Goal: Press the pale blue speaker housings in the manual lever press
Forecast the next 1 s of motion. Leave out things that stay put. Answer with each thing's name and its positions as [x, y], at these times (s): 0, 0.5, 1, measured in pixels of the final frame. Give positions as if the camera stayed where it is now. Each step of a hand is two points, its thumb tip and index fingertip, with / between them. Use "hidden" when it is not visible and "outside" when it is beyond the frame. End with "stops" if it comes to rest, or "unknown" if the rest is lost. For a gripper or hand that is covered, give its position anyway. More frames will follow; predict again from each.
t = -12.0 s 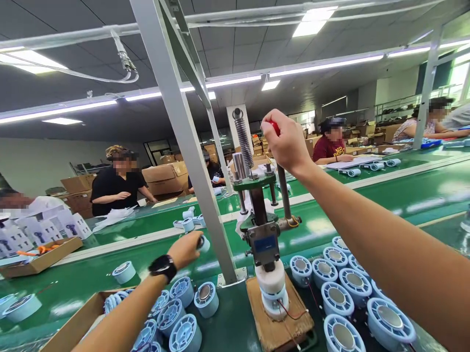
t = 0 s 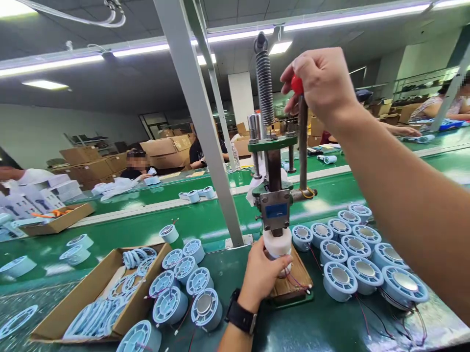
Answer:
pale blue speaker housing: [278, 258] [278, 268] [278, 268]
pale blue speaker housing: [206, 309] [212, 315] [242, 282]
left hand: [292, 258]/[282, 238] [215, 324]/[219, 292] [229, 297]/[233, 276]

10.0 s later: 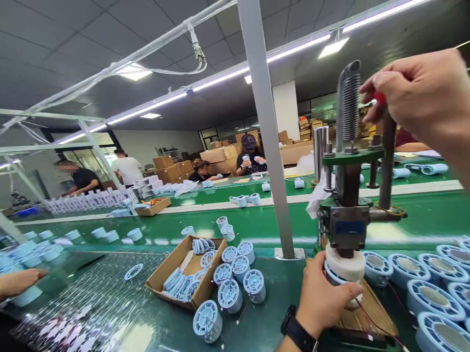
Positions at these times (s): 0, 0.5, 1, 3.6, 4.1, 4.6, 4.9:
press lever with red knob: [388, 149] [395, 140] outside [388, 130] stops
pale blue speaker housing: [342, 279] [344, 273] [336, 270] hidden hidden hidden hidden
pale blue speaker housing: hidden hidden hidden [247, 212] [260, 230] [290, 275] [290, 275]
pale blue speaker housing: hidden hidden hidden [422, 303] [422, 303] [422, 303] [413, 269]
pale blue speaker housing: hidden hidden hidden [462, 307] [462, 307] [469, 307] outside
left hand: [367, 294]/[347, 257] [367, 291]/[345, 254] [347, 281]/[329, 249] [249, 201]/[254, 201] unknown
right hand: [390, 72]/[371, 121] [439, 25]/[387, 81] unknown

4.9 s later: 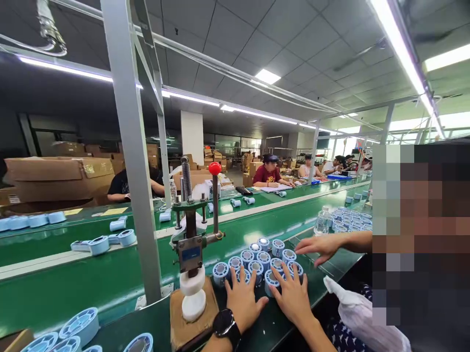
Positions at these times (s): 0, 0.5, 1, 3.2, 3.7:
pale blue speaker housing: [140, 345] hidden hidden outside outside
pale blue speaker housing: [243, 281] [266, 263] [272, 273] hidden hidden
pale blue speaker housing: [272, 281] [283, 265] [287, 267] hidden hidden
pale blue speaker housing: [295, 272] [301, 260] [302, 272] hidden hidden
left hand: [265, 296]/[256, 269] [285, 282]/[273, 262] [256, 266]/[249, 250] unknown
right hand: [271, 284]/[272, 267] [281, 270]/[282, 257] [282, 282]/[284, 267] outside outside

